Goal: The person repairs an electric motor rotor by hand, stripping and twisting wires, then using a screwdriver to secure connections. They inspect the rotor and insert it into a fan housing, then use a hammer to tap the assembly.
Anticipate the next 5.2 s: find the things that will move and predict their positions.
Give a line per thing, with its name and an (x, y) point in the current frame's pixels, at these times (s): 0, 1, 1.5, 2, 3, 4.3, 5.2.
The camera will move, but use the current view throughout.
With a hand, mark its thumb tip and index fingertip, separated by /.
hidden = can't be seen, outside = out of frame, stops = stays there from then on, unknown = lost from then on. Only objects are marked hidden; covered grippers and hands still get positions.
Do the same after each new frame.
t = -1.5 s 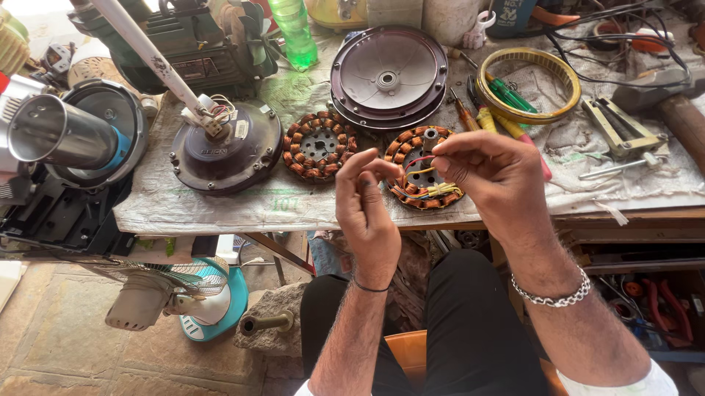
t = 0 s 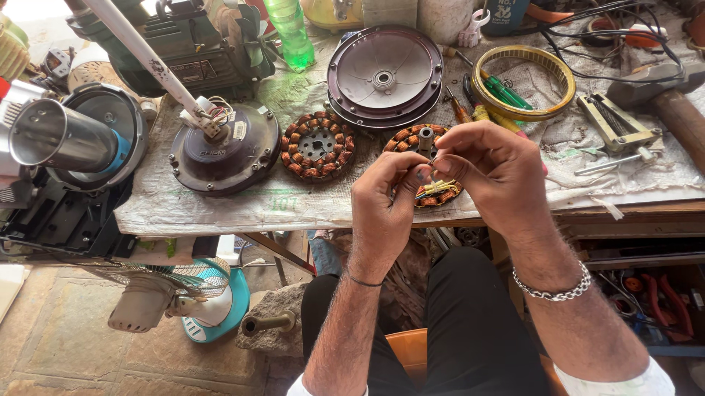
left hand: (429, 170)/(428, 164) (424, 174)/(430, 171) (431, 175)/(436, 170) (435, 180)/(439, 180) (430, 180)/(428, 171) (429, 173)/(429, 166) (428, 177)/(435, 173)
right hand: (439, 162)/(444, 145) (441, 171)/(461, 126) (449, 164)/(475, 129) (447, 173)/(471, 136) (447, 182)/(447, 171) (453, 161)/(456, 149) (443, 170)/(450, 168)

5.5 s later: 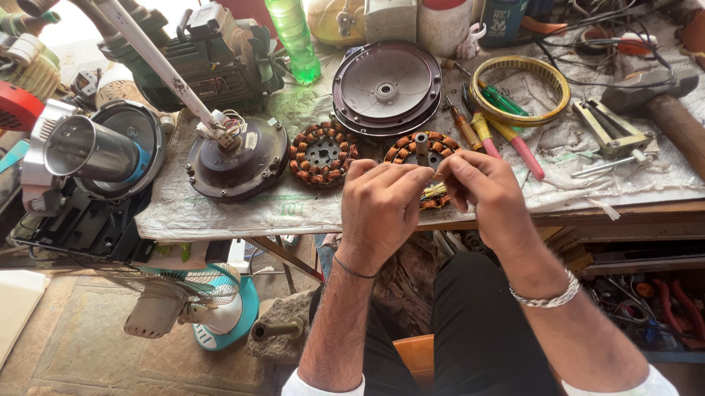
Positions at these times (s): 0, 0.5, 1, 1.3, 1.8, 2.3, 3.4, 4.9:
left hand: (418, 180)/(429, 175) (413, 180)/(426, 170) (413, 176)/(425, 172) (410, 183)/(422, 169) (410, 175)/(420, 171) (413, 174)/(419, 170) (412, 183)/(427, 169) (416, 170)/(415, 159)
right hand: (454, 160)/(440, 175) (448, 178)/(439, 170) (450, 164)/(442, 161) (437, 176)/(437, 170) (451, 156)/(443, 166) (494, 124)/(488, 129) (448, 173)/(461, 176) (430, 179)/(465, 167)

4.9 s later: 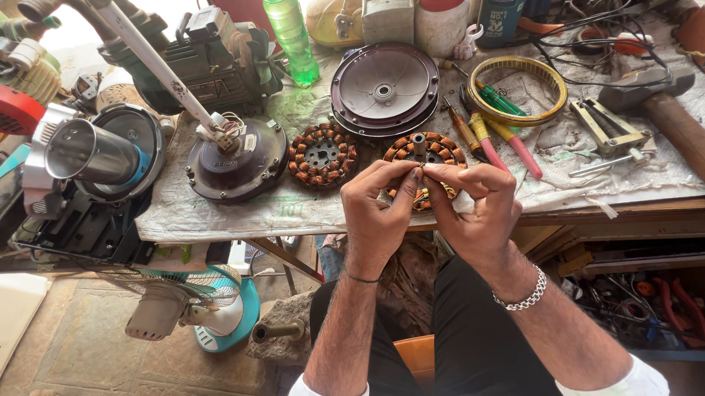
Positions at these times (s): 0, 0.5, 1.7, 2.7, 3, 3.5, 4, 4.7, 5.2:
left hand: (416, 173)/(415, 162) (426, 182)/(427, 164) (408, 167)/(408, 156) (422, 180)/(424, 176) (422, 181)/(425, 174) (421, 180)/(421, 174) (418, 193)/(425, 176) (442, 208)/(423, 145) (442, 217)/(425, 157)
right hand: (430, 182)/(464, 170) (440, 175)/(480, 157) (411, 184)/(420, 175) (432, 195)/(432, 191) (435, 195)/(437, 183) (428, 196)/(432, 185) (435, 196)/(437, 189) (442, 193)/(448, 191) (438, 187)/(445, 186)

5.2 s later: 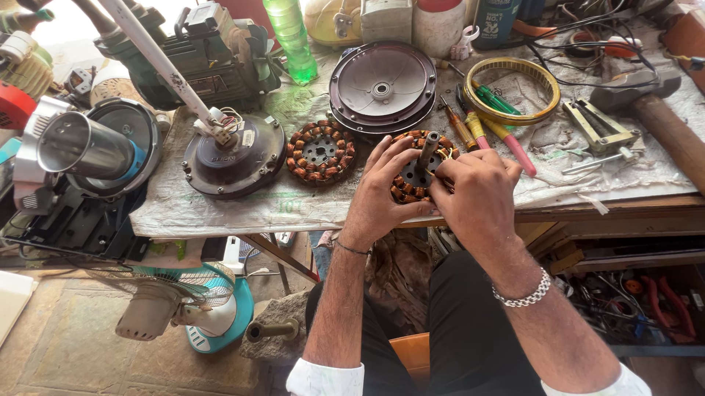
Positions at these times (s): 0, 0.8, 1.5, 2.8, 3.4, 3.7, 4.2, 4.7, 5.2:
left hand: (437, 212)/(420, 152) (430, 206)/(416, 152) (428, 207)/(416, 151) (429, 204)/(416, 149) (429, 202)/(415, 148) (432, 207)/(417, 150) (429, 204)/(416, 149) (430, 204)/(417, 148) (435, 208)/(407, 145)
right hand: (434, 182)/(441, 181) (423, 177)/(430, 175) (422, 175)/(428, 169) (423, 187)/(433, 181) (426, 171)/(431, 167) (424, 181)/(436, 179) (422, 174)/(429, 167) (425, 171)/(430, 170) (452, 139)/(454, 134)

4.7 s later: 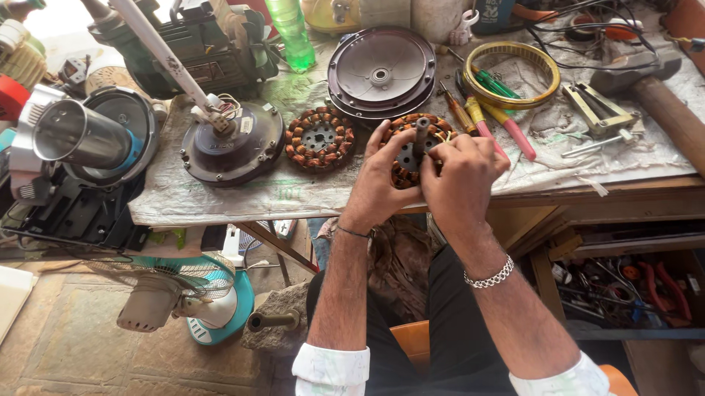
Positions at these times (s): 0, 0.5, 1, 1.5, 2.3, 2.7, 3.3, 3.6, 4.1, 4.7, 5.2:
orange-handled screwdriver: (456, 108) (456, 108) (455, 112) (502, 116) (464, 161) (462, 150) (473, 147) (469, 147) (470, 127) (462, 120) (449, 168)
right hand: (425, 158)/(431, 157) (452, 126)/(454, 121) (458, 115)/(466, 108) (499, 120)/(508, 107) (444, 161)/(449, 151) (444, 153)/(441, 142) (450, 151)/(449, 146) (447, 149)/(446, 140) (446, 136)/(443, 128) (441, 133)/(432, 124) (427, 170)/(425, 154)

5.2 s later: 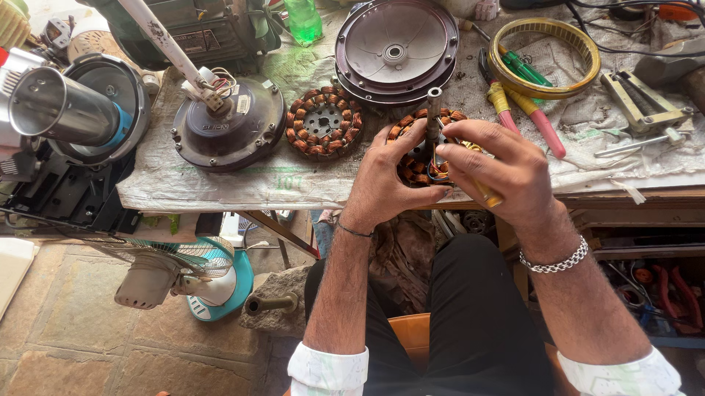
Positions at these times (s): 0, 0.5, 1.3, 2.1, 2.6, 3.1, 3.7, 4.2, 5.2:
orange-handled screwdriver: (476, 176) (501, 117) (476, 110) (476, 110) (476, 110) (497, 115) (494, 168) (481, 169) (476, 172)
left hand: (440, 194)/(427, 118) (442, 196)/(429, 121) (446, 195)/(444, 124) (450, 197)/(442, 124) (441, 197)/(428, 124) stops
right hand: (444, 167)/(443, 151) (491, 110)/(480, 102) (438, 160)/(448, 154) (443, 154)/(448, 152) (477, 124)/(477, 114) (512, 103)/(493, 97) (464, 146)/(475, 132) (455, 151)/(460, 137) (446, 147)/(463, 139)

